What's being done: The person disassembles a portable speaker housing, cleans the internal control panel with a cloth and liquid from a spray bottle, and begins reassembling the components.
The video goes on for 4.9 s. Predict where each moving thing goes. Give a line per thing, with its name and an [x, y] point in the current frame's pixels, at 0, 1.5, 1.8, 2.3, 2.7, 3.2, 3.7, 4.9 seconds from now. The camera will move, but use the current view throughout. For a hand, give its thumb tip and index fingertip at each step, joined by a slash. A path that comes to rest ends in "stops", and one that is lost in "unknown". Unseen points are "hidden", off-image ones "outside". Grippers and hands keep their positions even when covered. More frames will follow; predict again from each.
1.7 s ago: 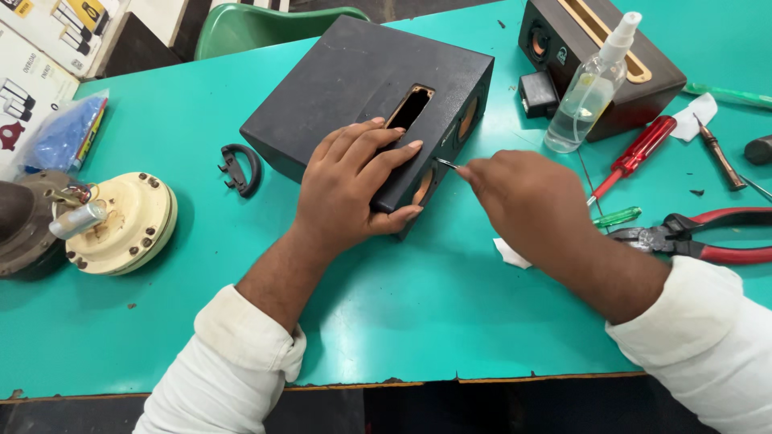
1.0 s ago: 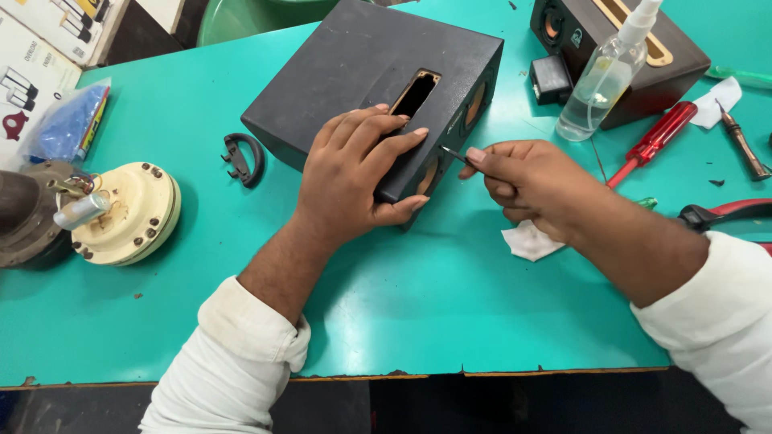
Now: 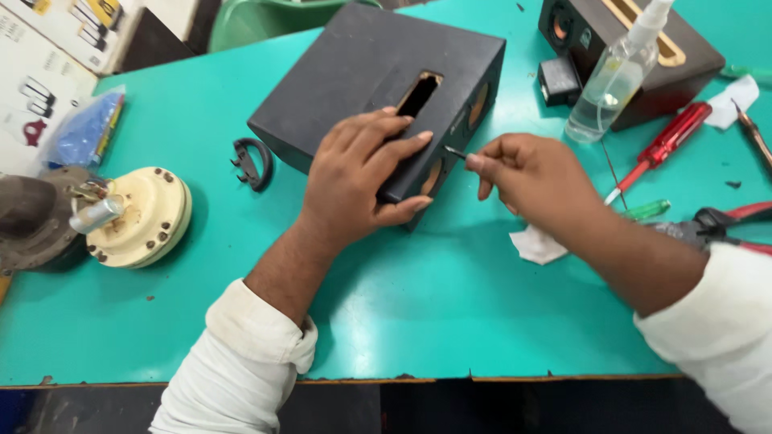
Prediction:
black speaker with two orange cones: [382, 100] [383, 101] [388, 102] [407, 107] [405, 114] stops
black metal tweezers: [468, 158] [499, 159] [512, 139] [539, 117] [552, 99] [544, 112] [542, 111] [527, 103]
left hand: [435, 198]/[423, 134] [415, 236]/[442, 133] [432, 222]/[444, 135] [438, 219]/[410, 151] [439, 199]/[433, 143] [430, 199]/[430, 153] stops
right hand: [473, 167]/[475, 174] [488, 178]/[491, 165] [502, 161]/[497, 146] [521, 135]/[526, 124] [528, 117]/[536, 110] [518, 123]/[525, 116] [515, 121]/[522, 111] [509, 115]/[523, 107]

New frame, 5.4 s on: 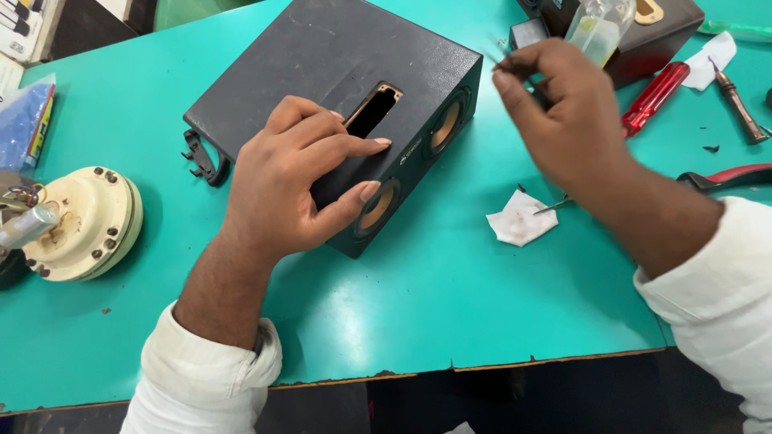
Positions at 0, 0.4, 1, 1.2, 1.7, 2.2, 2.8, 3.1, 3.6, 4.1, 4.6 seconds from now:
black speaker with two orange cones: [340, 106] [342, 107] [341, 105] [342, 104] [342, 104] [340, 103] [336, 103] [336, 101] [331, 103] [327, 106] [324, 111]
black metal tweezers: [511, 65] [513, 99] [509, 103] [509, 104] [509, 105] [504, 102] [487, 98] [503, 96] [500, 100] [495, 104] [493, 106]
left hand: [376, 192]/[373, 147] [358, 160]/[366, 142] [360, 154]/[367, 141] [360, 156]/[369, 140] [362, 157]/[371, 142] [369, 164]/[371, 143] [373, 167]/[371, 143] [374, 171]/[368, 141] [372, 170]/[367, 143] [368, 171]/[364, 145] [365, 174]/[362, 147]
right hand: [494, 79]/[506, 68] [499, 110]/[515, 94] [502, 110]/[515, 104] [502, 110]/[515, 104] [500, 111]/[515, 105] [494, 107]/[511, 103] [488, 106]/[496, 103] [493, 98]/[502, 95] [489, 105]/[505, 101] [481, 110]/[501, 103] [483, 115]/[504, 106]

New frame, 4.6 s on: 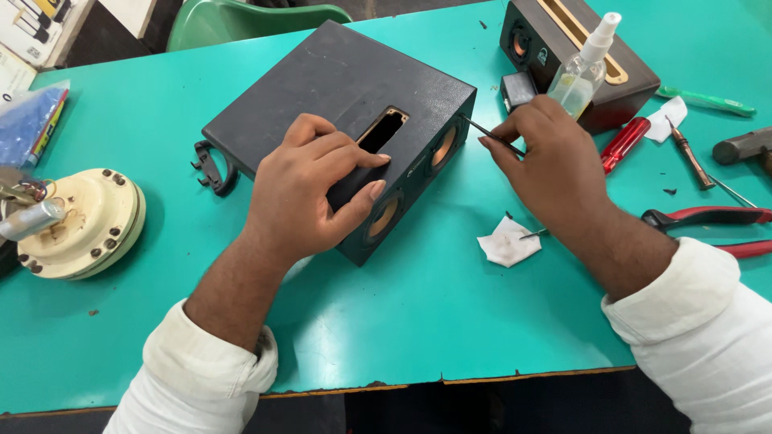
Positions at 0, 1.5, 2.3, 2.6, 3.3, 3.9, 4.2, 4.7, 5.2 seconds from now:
black metal tweezers: [492, 136] [493, 134] [481, 119] [476, 118] [485, 132] [477, 122] [513, 162] [503, 197] [495, 142]
small stained white cloth: [509, 242] [509, 242] [509, 242] [509, 242] [509, 242] [509, 242] [509, 242] [507, 232] [492, 213]
left hand: [379, 186]/[378, 162] [379, 195]/[378, 163] [393, 210]/[399, 148] [373, 217]/[403, 144] [376, 215]/[404, 148] [372, 216]/[402, 145] [360, 176]/[389, 152] [349, 163]/[374, 155] [354, 164]/[376, 156]
right hand: [483, 143]/[502, 137] [478, 139]/[486, 121] [483, 131]/[492, 127] [477, 122]/[483, 118] [475, 122]/[474, 131] [475, 120]/[467, 135] [496, 179]/[511, 160] [507, 211]/[507, 199] [485, 161]/[484, 148]

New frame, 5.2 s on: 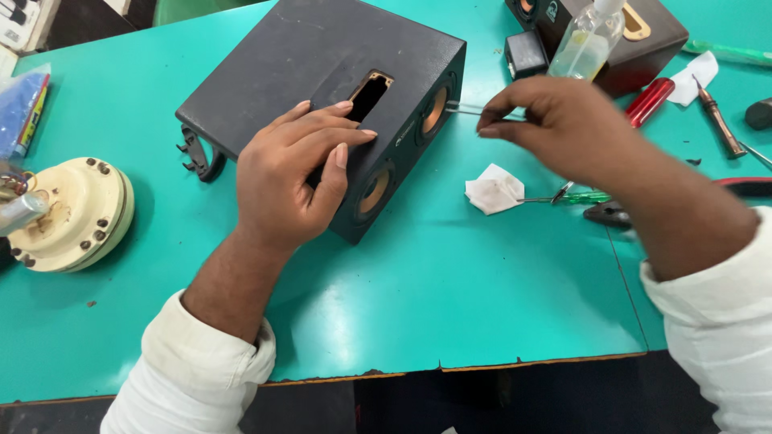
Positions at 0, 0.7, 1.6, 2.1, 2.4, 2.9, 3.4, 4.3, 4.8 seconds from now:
black speaker with two orange cones: [329, 96] [331, 102] [336, 96] [332, 98] [333, 99] [346, 119] [340, 114] [329, 100] [333, 110]
black metal tweezers: [495, 113] [480, 130] [478, 108] [474, 104] [472, 108] [459, 167] [429, 197] [474, 120] [469, 126]
left hand: [339, 146]/[363, 136] [370, 179]/[378, 140] [356, 202]/[386, 128] [369, 196]/[397, 133] [358, 196]/[376, 141] [262, 183]/[232, 114] [288, 176]/[288, 147] [356, 203]/[253, 159] [370, 209]/[280, 178]
right hand: [484, 135]/[483, 121] [458, 149]/[465, 145] [469, 133]/[466, 120] [470, 127]/[469, 116] [469, 129]/[466, 119] [453, 170]/[455, 157] [423, 210]/[417, 194] [454, 135]/[465, 123] [455, 138]/[458, 121]

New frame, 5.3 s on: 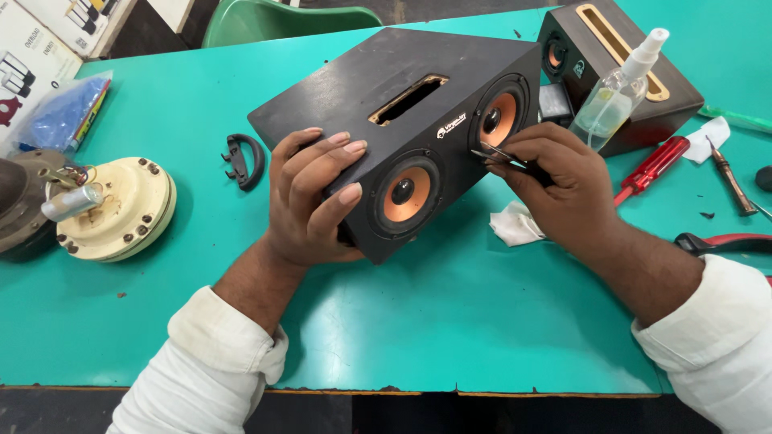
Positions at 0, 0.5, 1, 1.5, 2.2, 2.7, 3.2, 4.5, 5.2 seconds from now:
black speaker with two orange cones: [401, 130] [400, 131] [401, 132] [400, 132] [400, 129] [401, 123] [360, 101] [372, 117] [371, 118]
black metal tweezers: [511, 160] [500, 168] [499, 170] [500, 187] [504, 186] [548, 153] [509, 173] [500, 164] [498, 167]
left hand: [417, 225]/[358, 183] [420, 222]/[364, 188] [421, 226]/[364, 188] [418, 219]/[366, 187] [413, 221]/[360, 185] [402, 205]/[379, 180] [384, 171]/[372, 139] [411, 204]/[441, 192] [412, 206]/[441, 192]
right hand: [497, 173]/[500, 156] [494, 176]/[498, 160] [491, 178]/[501, 161] [490, 179]/[498, 162] [501, 184]/[490, 159] [507, 173]/[522, 122] [497, 191]/[495, 165] [500, 173]/[498, 163] [491, 179]/[501, 161]

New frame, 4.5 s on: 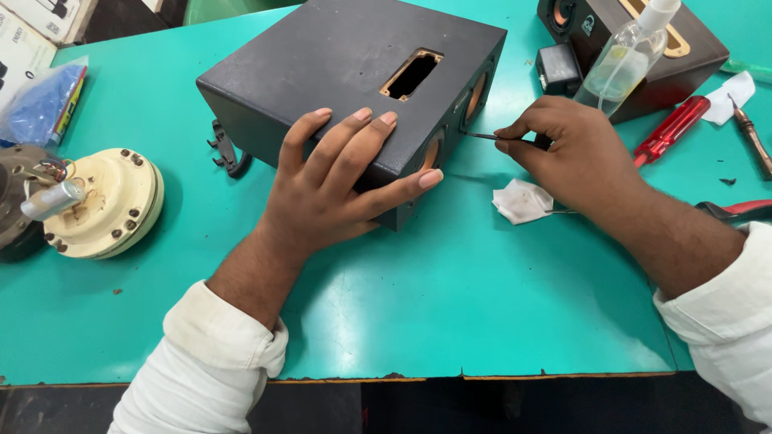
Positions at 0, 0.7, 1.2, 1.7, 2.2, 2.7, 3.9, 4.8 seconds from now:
black metal tweezers: [504, 139] [503, 142] [503, 146] [502, 140] [506, 139] [499, 133] [494, 127] [499, 155]
left hand: [410, 188]/[441, 173] [411, 190]/[440, 173] [406, 183]/[442, 174] [410, 189]/[440, 175] [405, 189]/[439, 185] [407, 192]/[425, 172] [400, 188]/[420, 177] [409, 198]/[430, 196]
right hand: [505, 149]/[502, 138] [496, 155]/[505, 135] [492, 157]/[502, 133] [493, 151]/[503, 133] [499, 148]/[512, 136] [501, 146]/[509, 129] [507, 141]/[513, 132] [494, 146]/[487, 163]

